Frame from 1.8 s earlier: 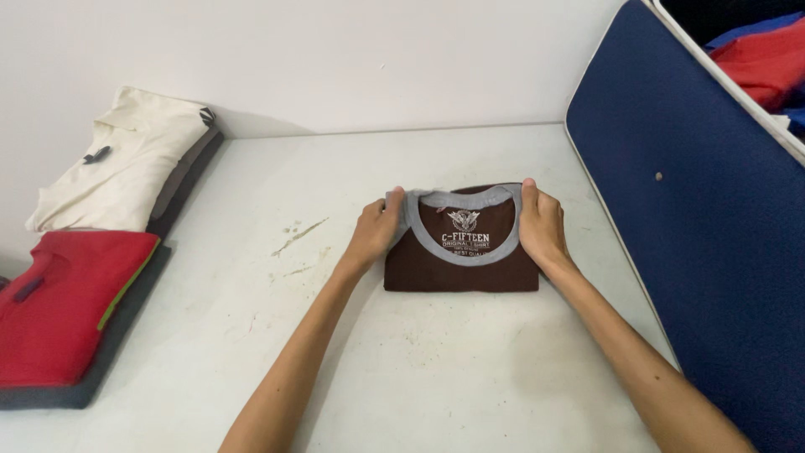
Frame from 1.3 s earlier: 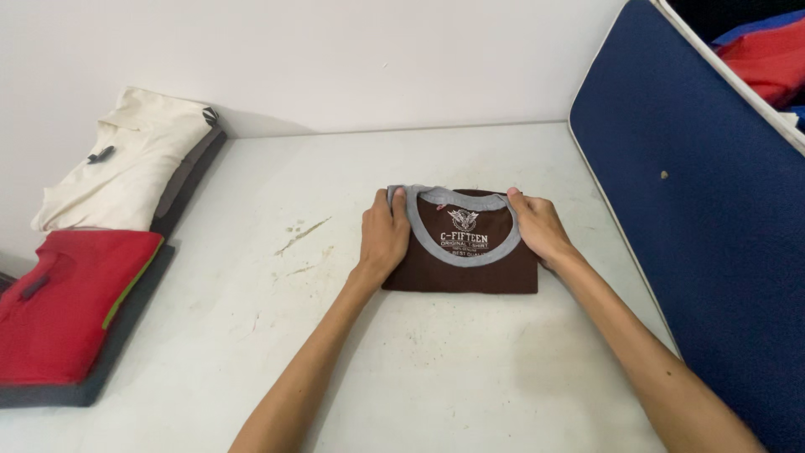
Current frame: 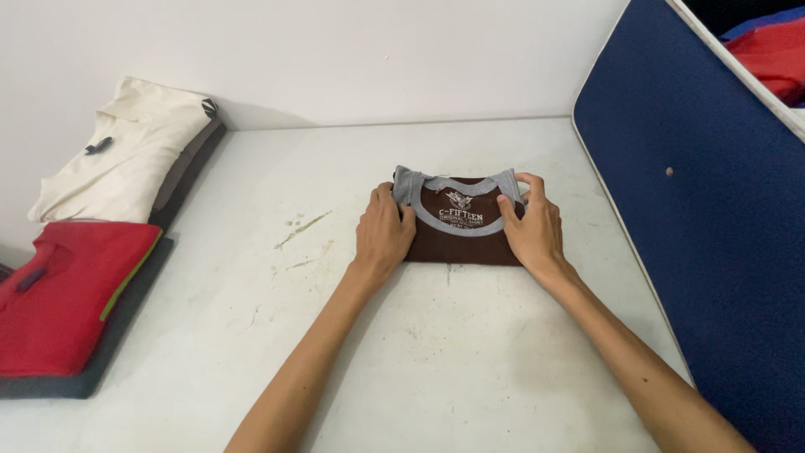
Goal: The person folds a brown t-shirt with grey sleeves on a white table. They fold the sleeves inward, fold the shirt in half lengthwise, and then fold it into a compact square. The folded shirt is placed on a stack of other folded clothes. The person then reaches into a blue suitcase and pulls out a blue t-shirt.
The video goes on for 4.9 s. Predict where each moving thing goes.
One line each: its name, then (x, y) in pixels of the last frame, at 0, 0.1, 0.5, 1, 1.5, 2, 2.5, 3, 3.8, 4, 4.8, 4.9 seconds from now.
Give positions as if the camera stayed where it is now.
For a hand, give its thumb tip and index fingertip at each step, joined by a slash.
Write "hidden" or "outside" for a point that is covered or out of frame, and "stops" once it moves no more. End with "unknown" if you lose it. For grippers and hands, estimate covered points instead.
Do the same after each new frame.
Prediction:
brown t-shirt with grey sleeves: (458, 220) (458, 222) (457, 220) (455, 223) (453, 224) (447, 221) (396, 204) (293, 213) (45, 256) (1, 267) (18, 295) (16, 295)
left hand: (405, 203)/(390, 185) (407, 205)/(388, 182) (460, 230)/(458, 195) (407, 197)/(391, 182) (403, 210)/(384, 210) (406, 186)/(402, 196) (332, 186)/(319, 161) (219, 210)/(229, 191) outside outside outside outside
right hand: (502, 199)/(520, 180) (502, 192)/(518, 180) (494, 205)/(501, 189) (505, 201)/(512, 187) (495, 209)/(510, 187) (488, 201)/(482, 204) (447, 177)/(457, 168) (328, 173)/(319, 170) (89, 219)/(61, 186) (51, 220)/(18, 190) (67, 240)/(67, 230) (67, 243)/(69, 231)

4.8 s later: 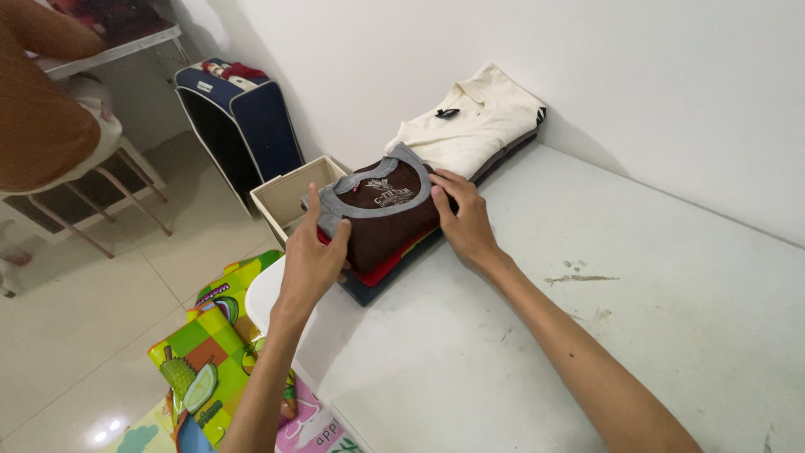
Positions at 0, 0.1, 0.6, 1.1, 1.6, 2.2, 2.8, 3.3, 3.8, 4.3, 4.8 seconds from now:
brown t-shirt with grey sleeves: (381, 209) (382, 209) (403, 202) (412, 214) stops
left hand: (341, 224)/(309, 189) (344, 221)/(313, 186) (396, 204)/(387, 176) (511, 248)/(504, 230) (594, 264)/(577, 227) (764, 308)/(739, 263) (790, 350)/(788, 320) outside unknown
right hand: (434, 189)/(432, 177) (434, 191)/(432, 178) (426, 203)/(417, 182) (540, 246)/(531, 225) (721, 295)/(723, 271) outside/(801, 307) outside outside unknown

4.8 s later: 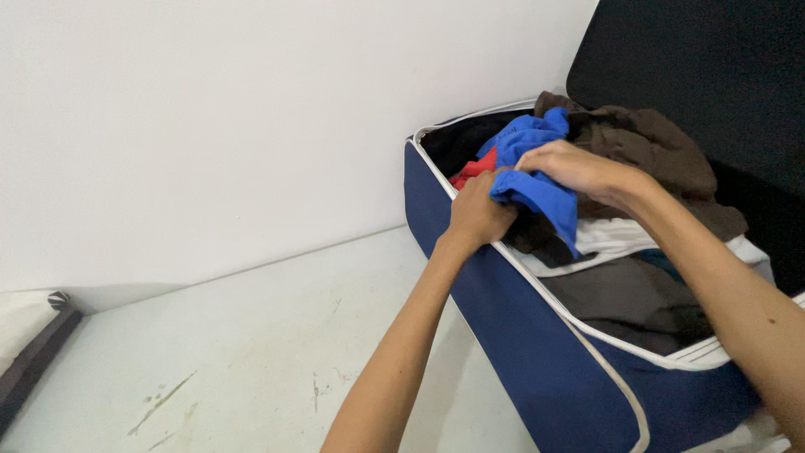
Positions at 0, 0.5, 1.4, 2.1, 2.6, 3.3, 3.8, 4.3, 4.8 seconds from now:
blue t-shirt: (535, 182) (542, 211) (499, 193) (421, 269) (324, 333) (344, 329) (359, 340) (335, 349) (345, 352)
left hand: (518, 205)/(511, 162) (531, 204)/(532, 168) (446, 176)/(449, 173) (316, 245)/(325, 265) (267, 254)/(269, 245) (281, 311)/(289, 271) (324, 295)/(323, 293) (278, 257)/(288, 259) (302, 289)/(306, 263)
right hand: (524, 158)/(517, 178) (544, 159)/(545, 137) (506, 132)/(473, 122) (426, 233)/(428, 221) (279, 278)/(321, 266) (349, 250)/(323, 261) (339, 260)/(348, 265) (295, 299)/(316, 265) (359, 238)/(341, 240)

